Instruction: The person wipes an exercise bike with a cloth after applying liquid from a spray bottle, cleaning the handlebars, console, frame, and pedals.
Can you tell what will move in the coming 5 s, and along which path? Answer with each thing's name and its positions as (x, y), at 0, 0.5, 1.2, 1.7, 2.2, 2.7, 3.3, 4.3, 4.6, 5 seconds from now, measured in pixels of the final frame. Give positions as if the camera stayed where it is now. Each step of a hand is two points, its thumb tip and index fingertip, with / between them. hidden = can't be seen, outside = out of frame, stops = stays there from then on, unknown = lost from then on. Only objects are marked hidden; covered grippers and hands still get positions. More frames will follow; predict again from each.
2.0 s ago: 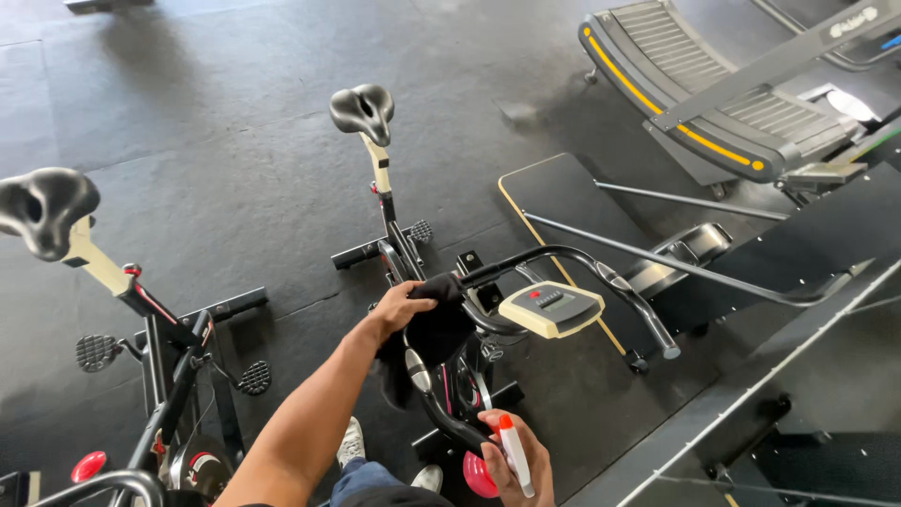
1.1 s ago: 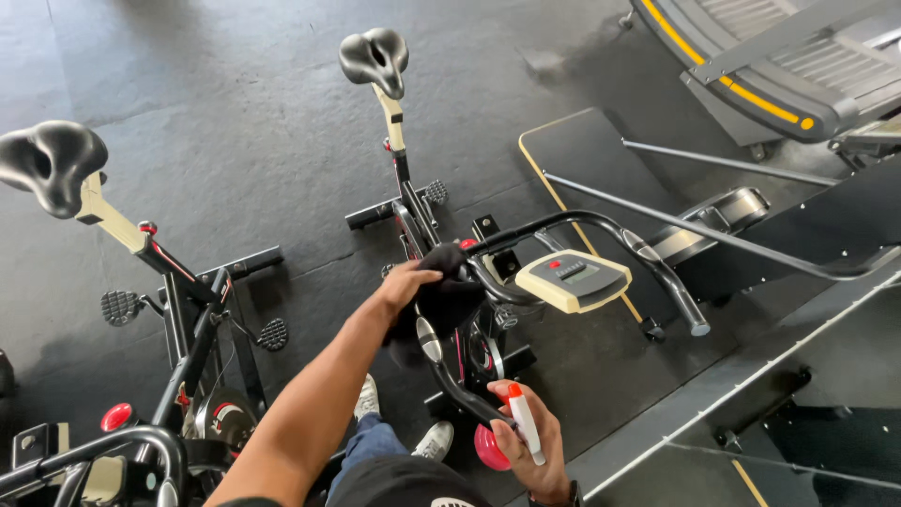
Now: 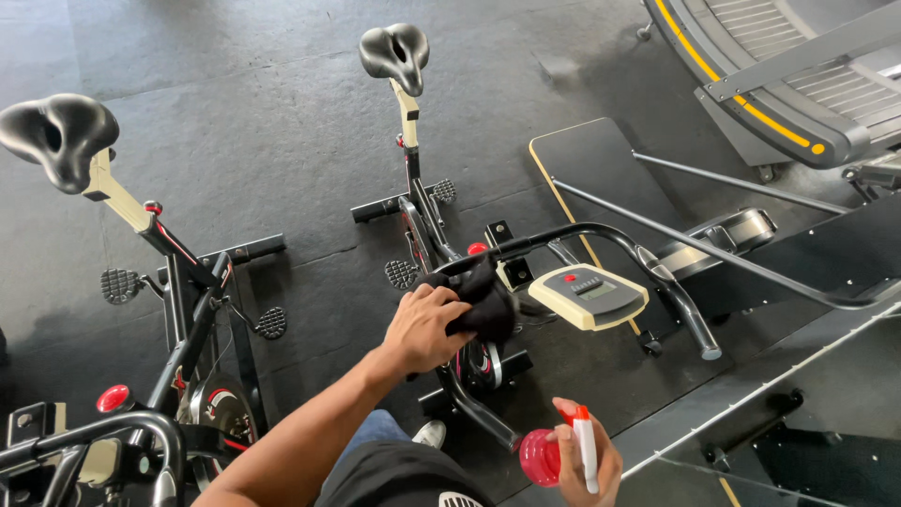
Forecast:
black cloth: (476, 300) (467, 280) (390, 281) (468, 255) (403, 296) (290, 138) (235, 96) (239, 30) (243, 30) (251, 23)
red spray bottle with white nozzle: (560, 453) (569, 498) (591, 475) (581, 433) (585, 424) (539, 346) (409, 32) (399, 13) (406, 27) (399, 16)
left hand: (474, 334)/(471, 309) (465, 283)/(466, 258) (419, 254)/(419, 246) (484, 260)/(477, 248) (435, 280)/(438, 289) (311, 127)/(324, 130) (258, 90)/(241, 92) (256, 29)/(246, 35) (257, 30)/(249, 33) (264, 24)/(259, 27)
right hand: (563, 426)/(560, 406) (585, 466)/(576, 452) (638, 477)/(626, 457) (599, 483)/(662, 421) (646, 465)/(659, 416) (540, 344)/(561, 317) (419, 23)/(429, 10) (378, 27)/(423, 15) (385, 39)/(424, 36) (378, 29)/(424, 25)

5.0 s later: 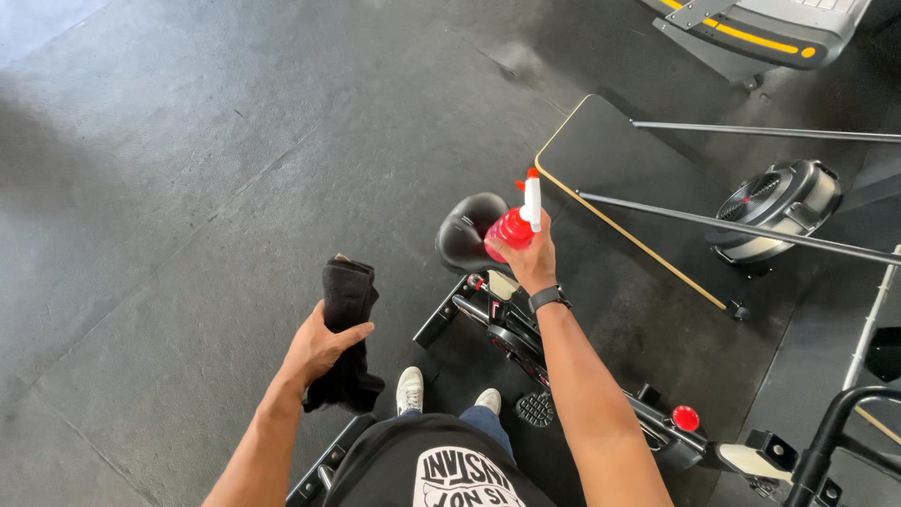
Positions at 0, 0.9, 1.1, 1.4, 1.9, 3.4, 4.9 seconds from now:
black cloth: (348, 331) (462, 324) (500, 325) (536, 351) (593, 394) (609, 425) (589, 453)
left hand: (376, 334)/(347, 319) (449, 326)/(460, 310) (490, 339)/(484, 287) (517, 323)/(522, 312) (578, 365)/(582, 356) (601, 410)/(579, 397) (587, 439)/(578, 418)
right hand: (484, 240)/(533, 206) (477, 326)/(488, 301) (493, 341)/(513, 320) (548, 367)/(576, 331) (628, 413)/(655, 386) (644, 413)/(630, 407) (641, 405)/(630, 384)

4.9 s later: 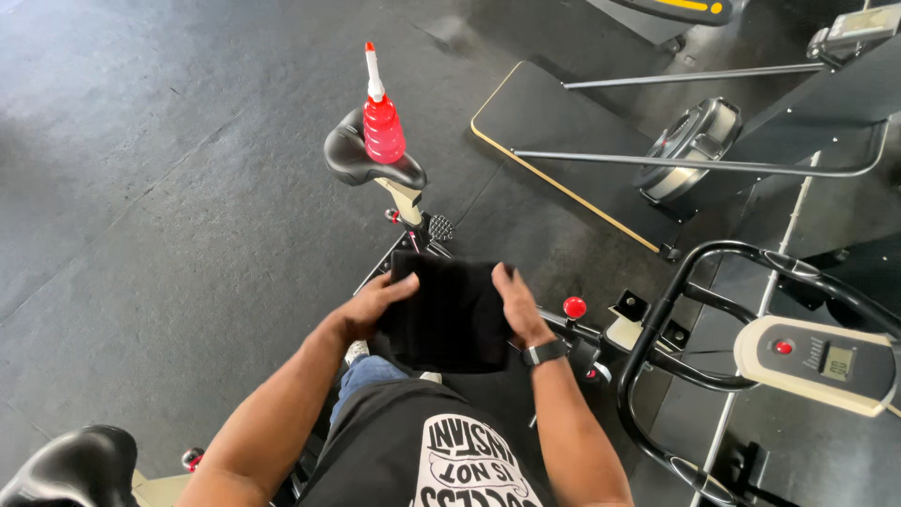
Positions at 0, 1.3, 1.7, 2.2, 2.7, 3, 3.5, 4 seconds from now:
black cloth: (446, 313) (459, 244) (427, 264) (366, 252) (225, 228) (253, 218) (426, 259) (476, 332)
red spray bottle with white nozzle: (381, 118) (381, 118) (381, 118) (381, 118) (382, 121) (392, 182) (504, 406) (619, 487)
left hand: (426, 284)/(431, 279) (463, 250)/(455, 224) (418, 257)/(418, 242) (377, 241)/(365, 238) (229, 209)/(221, 225) (259, 198)/(249, 210) (443, 249)/(427, 248) (487, 320)/(476, 318)
right hand: (492, 267)/(496, 262) (478, 277)/(463, 246) (451, 276)/(461, 243) (386, 270)/(387, 236) (355, 116)/(401, 76) (392, 166)/(420, 137) (517, 385)/(539, 377) (637, 472)/(661, 462)

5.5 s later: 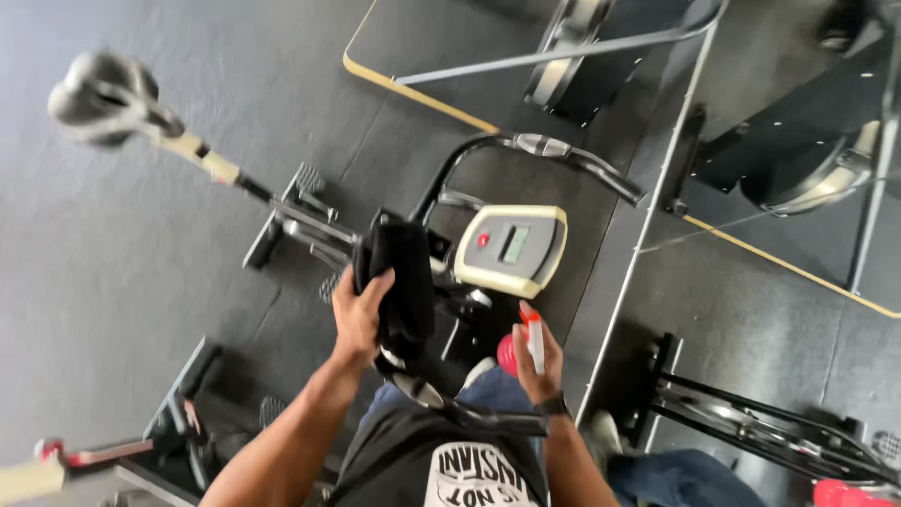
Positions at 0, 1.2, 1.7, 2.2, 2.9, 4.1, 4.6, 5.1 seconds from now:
black cloth: (400, 284) (363, 304) (459, 393) (481, 343) (500, 376) hidden (516, 203) (450, 167)
red spray bottle with white nozzle: (521, 348) (565, 296) (574, 224) (569, 244) (564, 139) (513, 56) (515, 26) (440, 28)
left hand: (395, 275)/(383, 287) (361, 290)/(349, 296) (439, 388)/(435, 402) (481, 342)/(452, 334) (498, 373)/(476, 396) unknown
right hand: (519, 334)/(524, 311) (553, 278)/(550, 255) (557, 221)/(539, 202) (557, 235)/(543, 215) (549, 139)/(530, 125) (497, 59)/(481, 47) (501, 24)/(481, 17) (418, 23)/(401, 23)

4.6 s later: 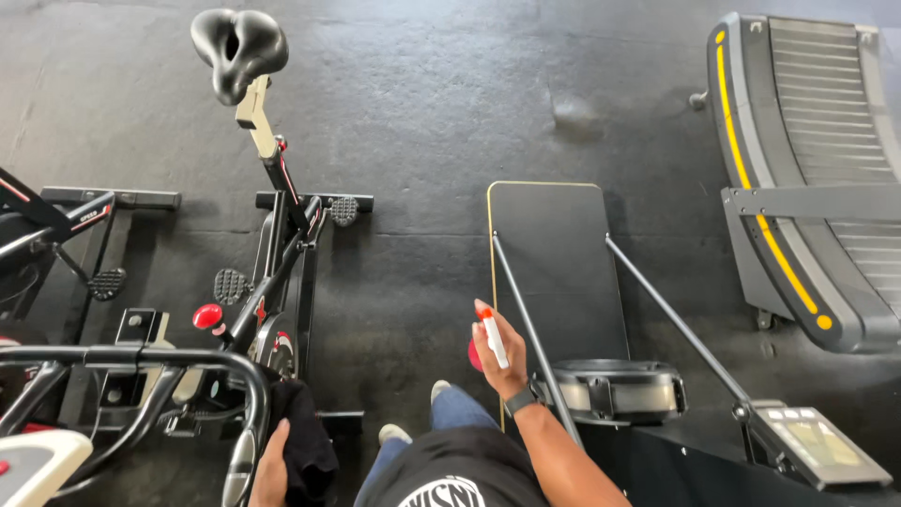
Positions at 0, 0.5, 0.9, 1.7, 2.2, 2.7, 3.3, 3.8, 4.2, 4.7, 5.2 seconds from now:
black cloth: (306, 441) (329, 344) (296, 250) (262, 244) (264, 236) (264, 237) (353, 242) (345, 245) stops
red spray bottle with white nozzle: (487, 345) (460, 265) (453, 193) (394, 229) (411, 235) (395, 231) (397, 241) (396, 254) stops
left hand: (282, 418)/(293, 424) (317, 318)/(309, 328) (303, 258)/(283, 256) (275, 260)/(253, 259) (275, 257)/(247, 243) (274, 250)/(249, 242) (337, 238)/(340, 235) (324, 238)/(336, 231) (332, 239)/(341, 228) (328, 240)/(337, 233) (327, 239)/(339, 240)
right hand: (475, 329)/(477, 304) (450, 243)/(447, 227) (443, 185)/(441, 172) (382, 227)/(377, 218) (404, 227)/(402, 217) (382, 218)/(378, 207) (382, 232)/(380, 229) (378, 247)/(374, 240) (369, 245)/(369, 245) (375, 243)/(374, 241) (372, 244)/(370, 247)

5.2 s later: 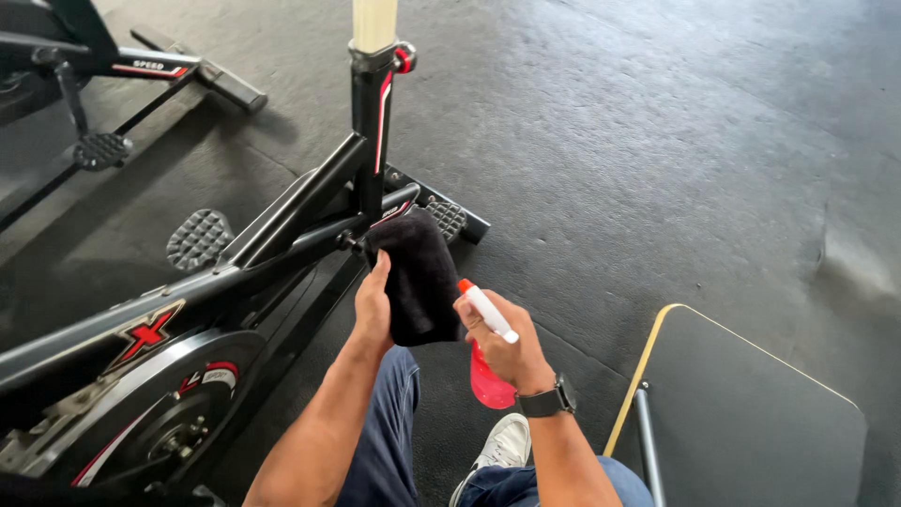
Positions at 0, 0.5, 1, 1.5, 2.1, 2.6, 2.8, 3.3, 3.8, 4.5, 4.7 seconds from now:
black cloth: (415, 277) (410, 268) (407, 265) (401, 279) (311, 208) (319, 178) (311, 197) (344, 172) (361, 155) stops
red spray bottle with white nozzle: (490, 345) (486, 352) (490, 355) (489, 348) (500, 325) (493, 321) (501, 326) (488, 317) (503, 323) (529, 323) (518, 318)
left hand: (389, 248)/(410, 261) (375, 248)/(397, 241) (374, 252)/(393, 234) (367, 264)/(389, 248) (320, 217)/(319, 179) (312, 223)/(354, 197) (342, 246)/(334, 205) (353, 196)/(322, 145) (375, 173)/(336, 126) (369, 179)/(337, 138) (369, 181)/(335, 137)
right hand: (462, 304)/(455, 305) (454, 308)/(457, 325) (456, 313)/(461, 329) (454, 304)/(464, 320) (480, 289)/(482, 277) (471, 294)/(474, 280) (478, 296)/(480, 279) (463, 299)/(468, 282) (478, 302)/(484, 285) (521, 296)/(531, 317) (510, 286)/(525, 300)

